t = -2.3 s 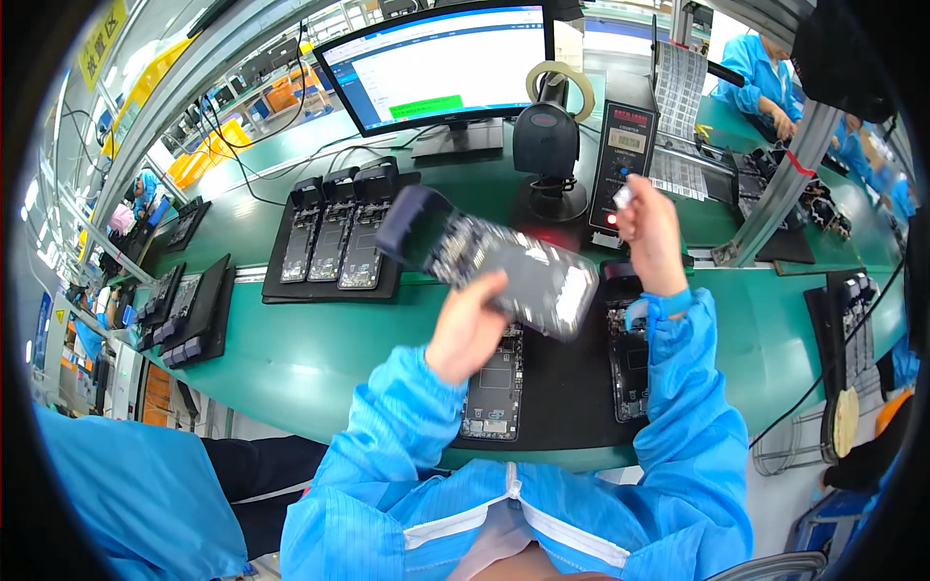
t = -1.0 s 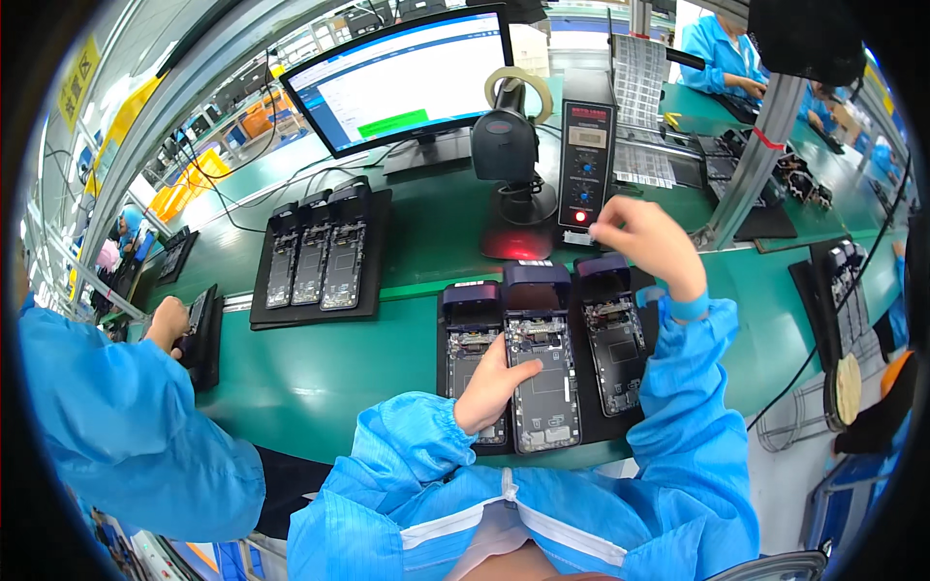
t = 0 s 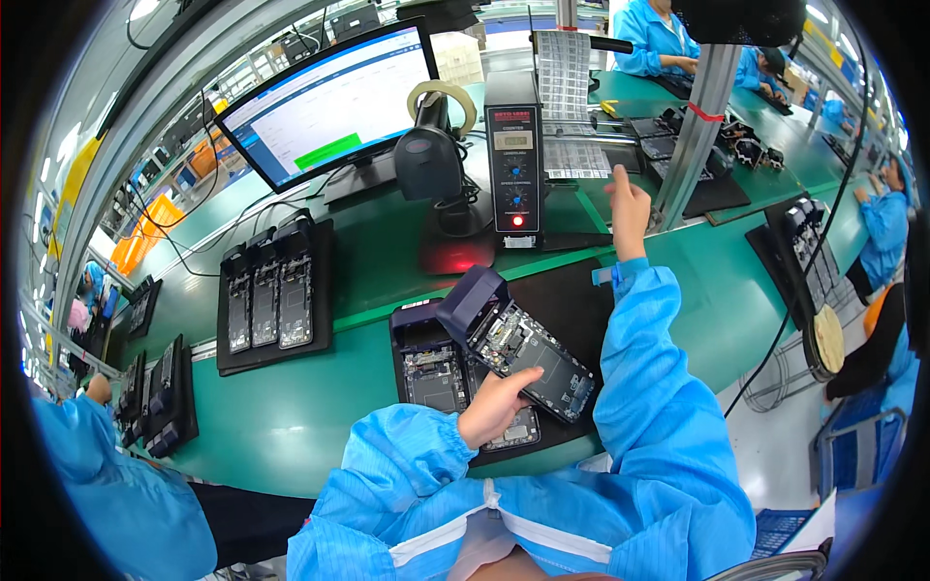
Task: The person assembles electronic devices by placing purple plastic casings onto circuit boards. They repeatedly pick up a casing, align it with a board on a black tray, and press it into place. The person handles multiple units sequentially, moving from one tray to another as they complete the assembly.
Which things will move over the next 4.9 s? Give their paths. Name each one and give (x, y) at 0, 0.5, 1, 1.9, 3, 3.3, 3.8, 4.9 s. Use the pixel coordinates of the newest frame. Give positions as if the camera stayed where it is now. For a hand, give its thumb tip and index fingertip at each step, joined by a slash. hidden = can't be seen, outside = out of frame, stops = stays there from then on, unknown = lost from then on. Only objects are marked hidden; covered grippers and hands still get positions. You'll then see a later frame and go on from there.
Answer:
purple-cased device: (516, 346) (433, 336) (360, 249) (464, 357) (489, 357) (613, 359) (574, 344) (573, 349)
white barcode label: hidden (473, 216) (558, 191) (504, 372) (485, 319) (621, 269) (554, 266) (551, 269)
left hand: (537, 372)/(541, 357) (456, 359)/(463, 335) (379, 242)/(388, 236) (484, 375)/(484, 316) (499, 418)/(490, 361) (421, 434)/(395, 399) (429, 437)/(409, 408) (417, 445)/(414, 425)
right hand: (618, 167)/(608, 192) (490, 202)/(487, 220) (563, 158)/(558, 183) (483, 419)/(502, 363) (524, 389)/(520, 308) (630, 345)/(639, 325) (592, 343)/(595, 306) (606, 358)/(606, 325)

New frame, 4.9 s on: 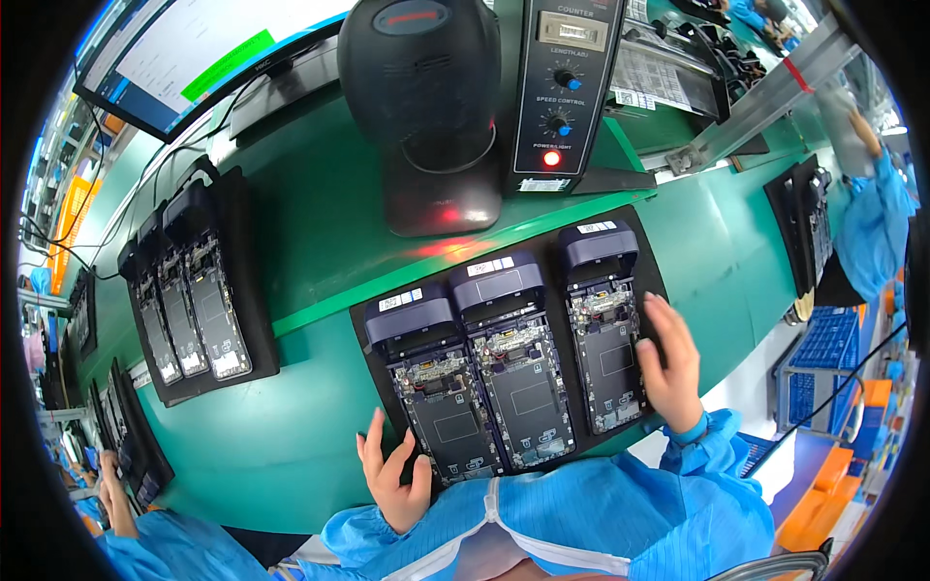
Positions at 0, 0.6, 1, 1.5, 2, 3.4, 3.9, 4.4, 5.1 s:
purple-cased device: (433, 389) (433, 389) (491, 404) (809, 264) (816, 103) (861, 285) (861, 285) (861, 285) hidden
purple-cased device: (514, 363) (514, 363) (562, 372) (806, 289) (813, 132) (849, 281) (849, 281) (849, 281) hidden
purple-cased device: (607, 328) (607, 328) (631, 353) (812, 313) (808, 163) (835, 279) (835, 279) (835, 279) hidden
black tray: (555, 349) (555, 349) (567, 365) (782, 286) (793, 148) (816, 248) stops
left hand: (423, 462)/(413, 440) (398, 451)/(377, 399) (435, 424)/(432, 364) (734, 229)/(747, 234) (758, 84)/(739, 68) (592, 448)/(592, 449) (568, 488)/(573, 478) (522, 486)/(536, 473) (500, 519)/(513, 496)
right hand: (645, 344)/(650, 305) (678, 314)/(687, 276) (680, 343)/(671, 318) (821, 342)/(822, 324) (819, 206)/(826, 197) outside (673, 488)/(671, 501) (783, 577)/(801, 559) unknown

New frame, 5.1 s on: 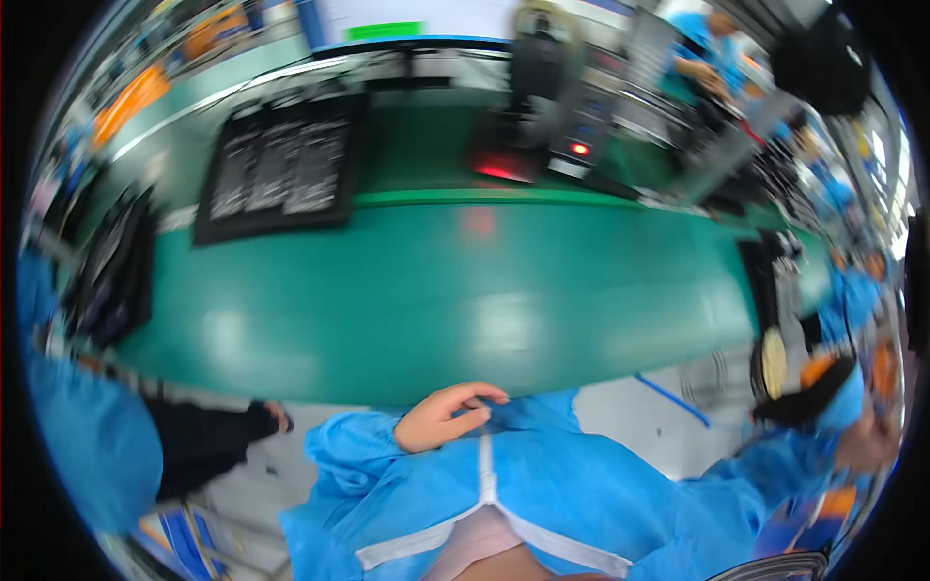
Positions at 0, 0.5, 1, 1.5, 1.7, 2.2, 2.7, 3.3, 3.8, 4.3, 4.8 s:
black tray: (283, 171) (283, 171) (280, 172) (273, 171) (340, 223) (543, 289) stops
purple-cased device: (235, 163) (235, 163) (235, 163) (234, 162) (276, 213) (467, 280) (474, 275) (407, 262) (418, 221) (429, 120) (466, 210)
purple-cased device: (278, 157) (278, 157) (278, 157) (282, 153) (345, 206) (539, 278) stops
purple-cased device: (323, 153) (323, 153) (323, 153) (334, 144) (420, 198) (619, 277) (621, 235) stops
white barcode label: hidden hidden hidden hidden hidden hidden hidden hidden (508, 126) (647, 140) (517, 195)
left hand: (485, 413)/(501, 397) (238, 258)/(228, 242) (197, 217)/(186, 225) (177, 204)/(183, 206) (202, 270)/(201, 293) (394, 358)/(378, 334) (436, 297)/(424, 264) (412, 281)/(427, 255) (427, 239)/(441, 222) (445, 123)/(450, 122) (454, 257)/(457, 234)
right hand: (894, 381)/(890, 374) (529, 239)/(515, 226) (347, 175)/(353, 174) (367, 156)/(373, 151) (458, 222)/(449, 209) (625, 321)/(628, 309) (612, 307)/(629, 271) (644, 131)/(634, 139) (528, 138)/(518, 136) (663, 111)/(654, 135) (516, 210)/(519, 180)

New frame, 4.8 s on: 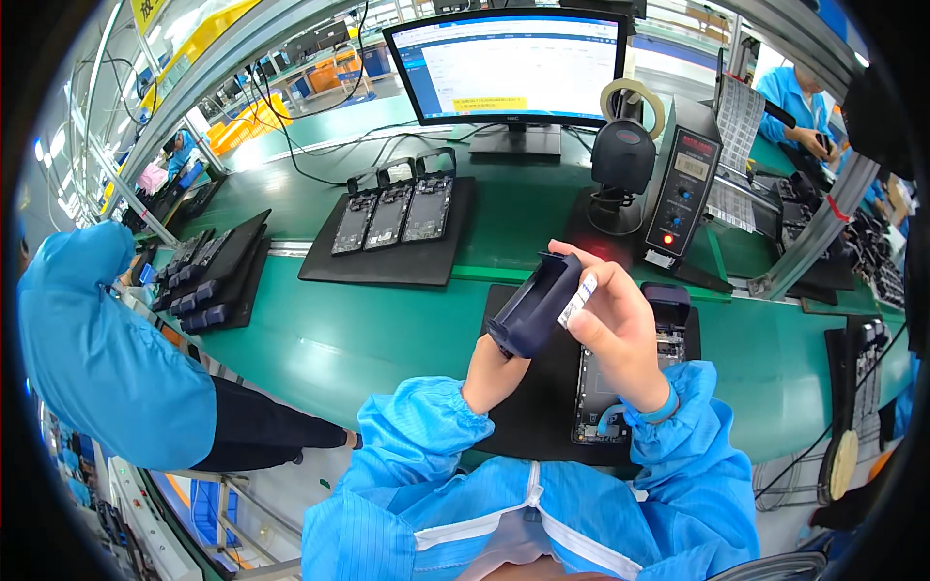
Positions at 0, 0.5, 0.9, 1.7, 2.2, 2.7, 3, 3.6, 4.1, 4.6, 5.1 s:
purple-cased device: (535, 305) (541, 311) (505, 314) (517, 341) stops
purple-cased device: (596, 385) (596, 385) (596, 385) (596, 385) (567, 236) (547, 239) (590, 290) (591, 354) (590, 365) stops
purple-cased device: (667, 327) (667, 327) (667, 327) (667, 327) (667, 327) (667, 327) (667, 327) (667, 327) (667, 327) (663, 374) (654, 374)
white barcode label: (577, 299) (572, 310) (477, 243) (522, 277) stops
white barcode label: hidden hidden hidden (679, 225) (714, 194) (675, 244) (628, 292) (590, 268) (588, 284) stops
white barcode label: hidden hidden hidden hidden hidden hidden hidden hidden hidden (626, 222) (627, 248)
left hand: (531, 339)/(537, 318) (536, 344)/(543, 325) (509, 349)/(489, 308) (595, 364)/(563, 324) (568, 248)/(572, 232) (557, 256)/(556, 237) (586, 322)/(583, 307) (588, 373)/(580, 320) (587, 374)/(569, 310) (659, 379)/(634, 351) (664, 391)/(659, 356)
right hand: (568, 317)/(578, 286) (553, 328)/(570, 302) (688, 236)/(691, 232) (700, 220)/(692, 233) (733, 208)/(722, 211) (671, 252)/(676, 236) (626, 312)/(635, 284) (689, 270)/(690, 271) (729, 224)/(720, 232) (648, 223)/(639, 231) (639, 267)/(645, 256)

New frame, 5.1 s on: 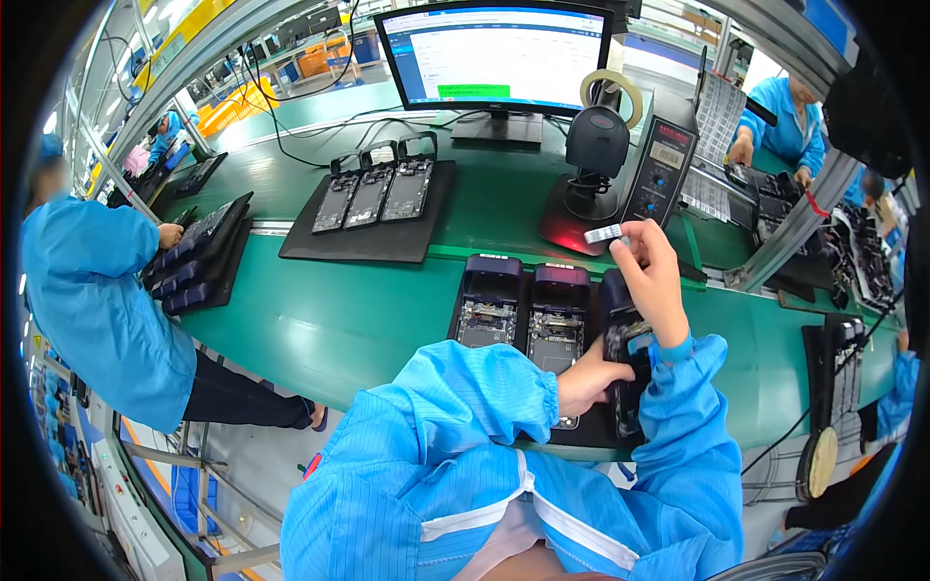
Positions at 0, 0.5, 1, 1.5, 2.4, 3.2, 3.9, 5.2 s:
black tray: (570, 363) (570, 363) (570, 363) (570, 363) (570, 363) (570, 363) (570, 363) (800, 364)
purple-cased device: (487, 312) (487, 312) (487, 312) (487, 312) (487, 312) (487, 312) (487, 312) (819, 307)
purple-cased device: (557, 334) (557, 334) (557, 334) (557, 334) (557, 334) (557, 334) (557, 334) (821, 347)
purple-cased device: (625, 353) (513, 187) (505, 195) (608, 336) (630, 363) (645, 375) (620, 362) (825, 388)
white barcode label: (603, 232) (663, 258) (748, 302) (640, 368) (629, 301) (665, 302) (626, 283) hidden
left hand: (637, 374)/(633, 340) (529, 189)/(536, 185) (522, 202)/(530, 196) (600, 356)/(605, 304) (522, 382)/(505, 322) (471, 374)/(453, 336) (459, 377)/(447, 333) (778, 296)/(774, 280)
right hand: (613, 249)/(619, 238) (795, 287)/(777, 291) (743, 308)/(750, 283) (637, 394)/(658, 344) (651, 375)/(660, 346) (674, 388)/(685, 366) (676, 372)/(707, 348) (830, 428)/(831, 422)

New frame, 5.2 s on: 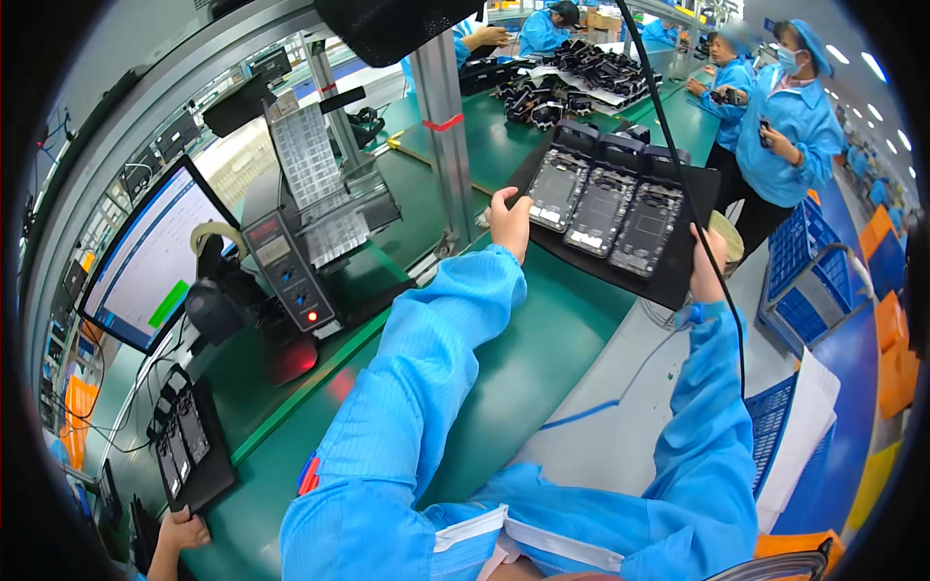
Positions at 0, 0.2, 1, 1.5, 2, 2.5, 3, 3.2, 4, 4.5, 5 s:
black tray: (610, 218) (570, 194) (652, 182) stops
purple-cased device: (561, 177) (526, 161) hidden hidden (678, 158) (678, 158) (678, 158) (678, 158) (678, 158) hidden hidden
purple-cased device: (606, 198) (562, 175) hidden hidden (667, 170) (667, 170) (667, 170) (667, 170) (667, 170) hidden hidden
purple-cased device: (652, 214) (604, 186) hidden hidden (657, 183) (657, 183) (657, 183) (657, 183) (657, 183) hidden hidden
black tray: (195, 453) (195, 453) (195, 453) (328, 524) (335, 518) (372, 491) (380, 491) stops
purple-cased device: (166, 456) (166, 456) (166, 456) (256, 530) (267, 550) (300, 513) (308, 530) stops
purple-cased device: (177, 439) (177, 439) (177, 439) (286, 508) (283, 514) (328, 477) (335, 497) stops
purple-cased device: (190, 418) (190, 418) (190, 418) (319, 482) (311, 473) (368, 431) (375, 459) (390, 470) stops
left hand: (527, 201)/(513, 191) (496, 177)/(476, 172) (347, 534)/(319, 515) (261, 548)/(240, 537) (286, 565)/(254, 548) (289, 528)/(251, 508) (278, 473)/(245, 447) (280, 456)/(257, 419) (268, 427)/(257, 400) (312, 447)/(294, 435) (345, 552)/(304, 529)
right hand: (696, 227)/(692, 221) (642, 191)/(637, 189) (515, 158)/(522, 149) (388, 504)/(359, 472) (354, 480)/(343, 451) (430, 446)/(415, 423) (406, 440)/(390, 416) (325, 434)/(306, 389) (306, 432)/(307, 392) (335, 433)/(328, 398) (387, 418)/(358, 374)

